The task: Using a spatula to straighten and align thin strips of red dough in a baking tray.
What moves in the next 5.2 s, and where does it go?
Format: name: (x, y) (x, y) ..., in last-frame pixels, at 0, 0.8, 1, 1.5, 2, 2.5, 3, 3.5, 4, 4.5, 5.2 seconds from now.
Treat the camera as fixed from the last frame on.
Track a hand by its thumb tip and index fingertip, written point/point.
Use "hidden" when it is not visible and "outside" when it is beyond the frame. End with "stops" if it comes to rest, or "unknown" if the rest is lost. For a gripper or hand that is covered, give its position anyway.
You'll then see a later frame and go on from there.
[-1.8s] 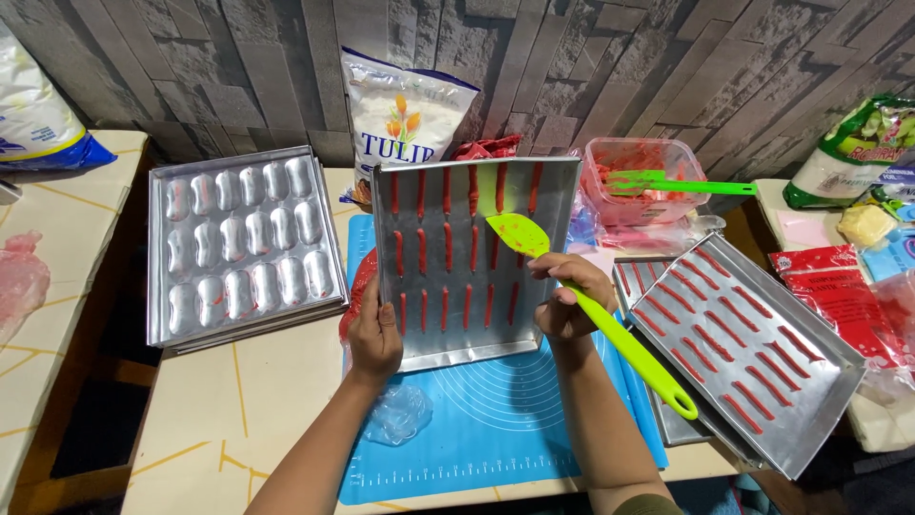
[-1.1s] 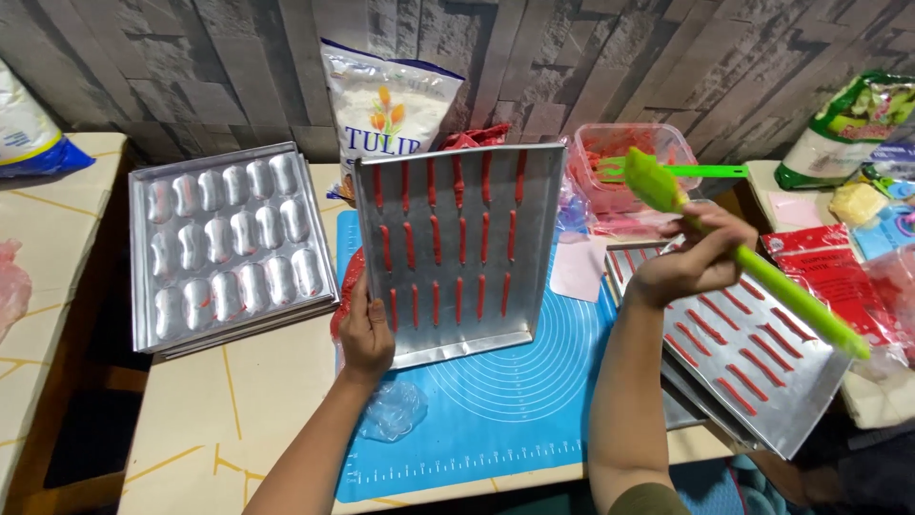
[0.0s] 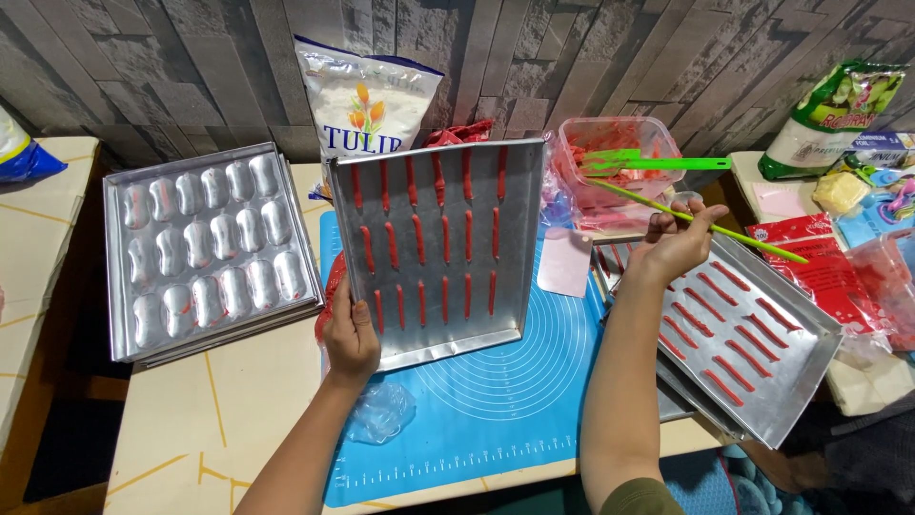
metal baking tray with red dough strips: (435, 250) (434, 251) (434, 251) (436, 251) (443, 248) (448, 248) stops
lime green silicone spatula: (693, 220) (686, 222) (693, 220) (728, 225) (708, 234) (584, 283) (557, 287) (532, 294) (538, 299) (542, 301) (558, 283)
right hand: (723, 211)/(693, 207) (695, 200)/(666, 198) (686, 193)/(665, 194) (755, 214)/(716, 203) (740, 237)/(712, 207) (564, 280)/(546, 244) (529, 286)/(526, 246) (501, 288)/(504, 251) (508, 296)/(510, 255) (508, 298)/(512, 257) (526, 280)/(524, 241)

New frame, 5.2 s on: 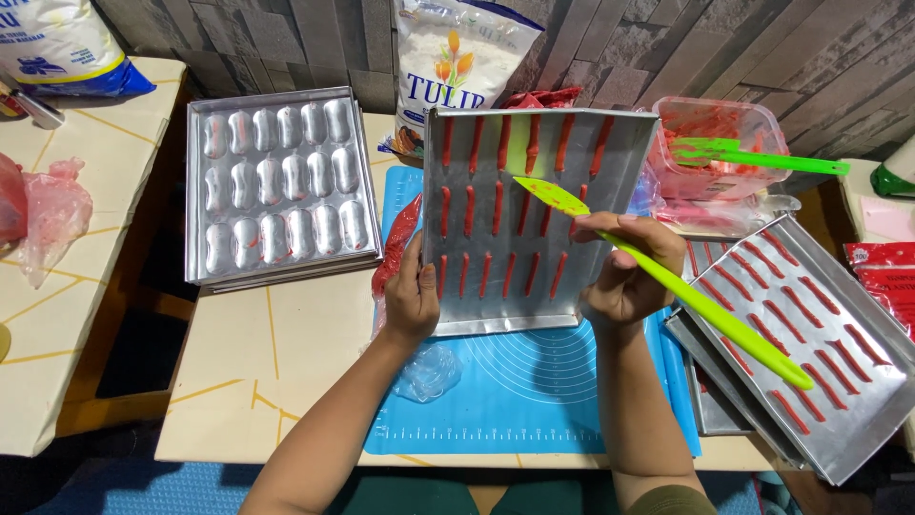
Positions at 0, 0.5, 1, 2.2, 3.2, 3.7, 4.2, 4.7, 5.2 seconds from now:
lime green silicone spatula: (658, 273) (666, 279) (668, 290) (643, 295) (648, 300) (660, 297) stops
right hand: (623, 265)/(622, 222) (631, 269)/(627, 223) (634, 276)/(629, 231) (598, 288)/(601, 246) (606, 295)/(607, 255) (622, 285)/(615, 249) stops

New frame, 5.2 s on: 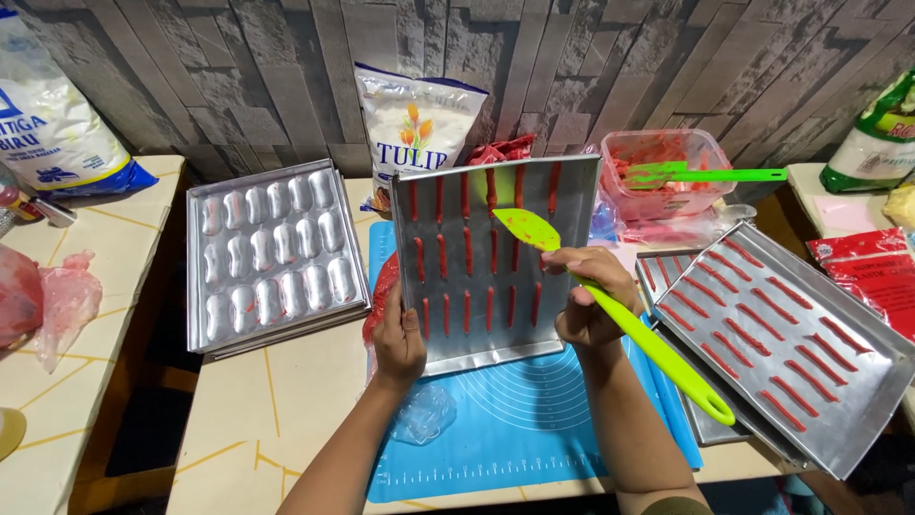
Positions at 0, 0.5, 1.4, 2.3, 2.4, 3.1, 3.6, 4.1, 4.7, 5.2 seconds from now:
lime green silicone spatula: (610, 306) (610, 305) (609, 313) (575, 330) (573, 330) (575, 325) (571, 332) (549, 337) (498, 355) (499, 358)
right hand: (577, 301)/(568, 270) (572, 297)/(566, 266) (575, 315)/(567, 279) (538, 332)/(542, 295) (534, 332)/(536, 294) (540, 330)/(538, 292) (535, 339)/(536, 301) (517, 350)/(513, 312) (464, 365)/(466, 330) (461, 369)/(465, 331)

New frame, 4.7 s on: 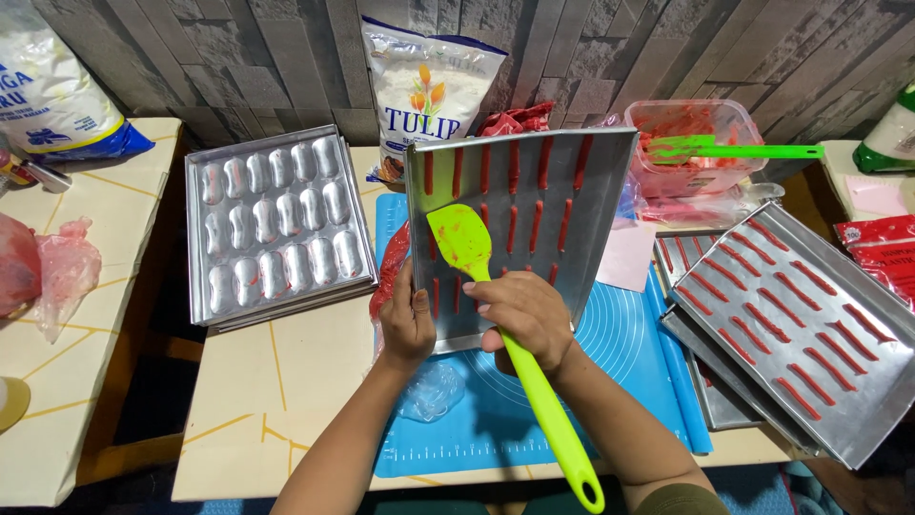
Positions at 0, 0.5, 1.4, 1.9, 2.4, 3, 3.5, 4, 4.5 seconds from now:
metal baking tray with red dough strips: (512, 237) (512, 237) (511, 237) (511, 237) (503, 236) (486, 231) stops
lime green silicone spatula: (513, 343) (514, 346) (519, 341) (520, 341) (692, 298) (774, 199) (827, 228) (770, 236) outside
left hand: (412, 296)/(412, 260) (413, 297)/(412, 261) (413, 296)/(413, 262) (413, 296)/(412, 261) (414, 290)/(410, 255) (413, 280)/(404, 249) stops
right hand: (476, 352)/(479, 316) (474, 357)/(478, 317) (482, 352)/(485, 313) (486, 350)/(487, 311) (662, 298)/(649, 264) (741, 185)/(728, 191) (847, 216)/(844, 210) (791, 236)/(783, 230) outside

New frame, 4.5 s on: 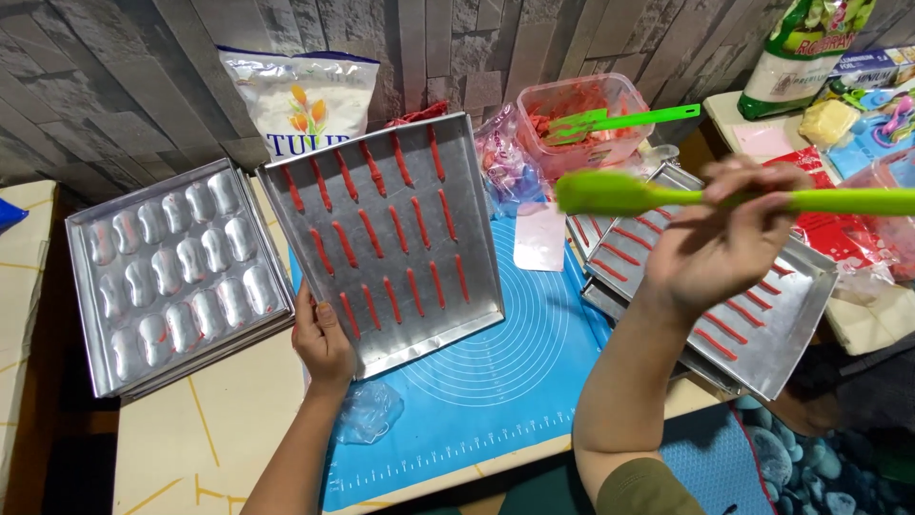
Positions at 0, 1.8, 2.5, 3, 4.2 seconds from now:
lime green silicone spatula: (751, 200) hidden (646, 198) (584, 226) (473, 266)
right hand: (775, 195)/(758, 192) (598, 504)/outside (626, 185)/(601, 200) (539, 218)/(551, 205) (452, 260)/(458, 263)

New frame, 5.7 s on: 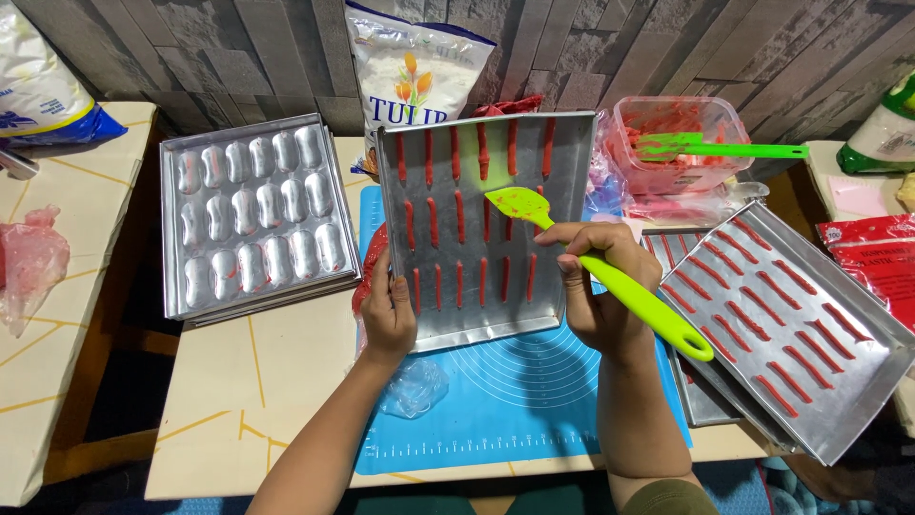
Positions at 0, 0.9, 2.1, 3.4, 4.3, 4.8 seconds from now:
lime green silicone spatula: (592, 265) (808, 206) (778, 216) (775, 231) (765, 234) (767, 190)
right hand: (568, 247)/(568, 254) (853, 205)/(840, 214) (804, 215)/(799, 211) (805, 236)/(796, 222) (791, 242)/(787, 232) (760, 199)/(758, 184)

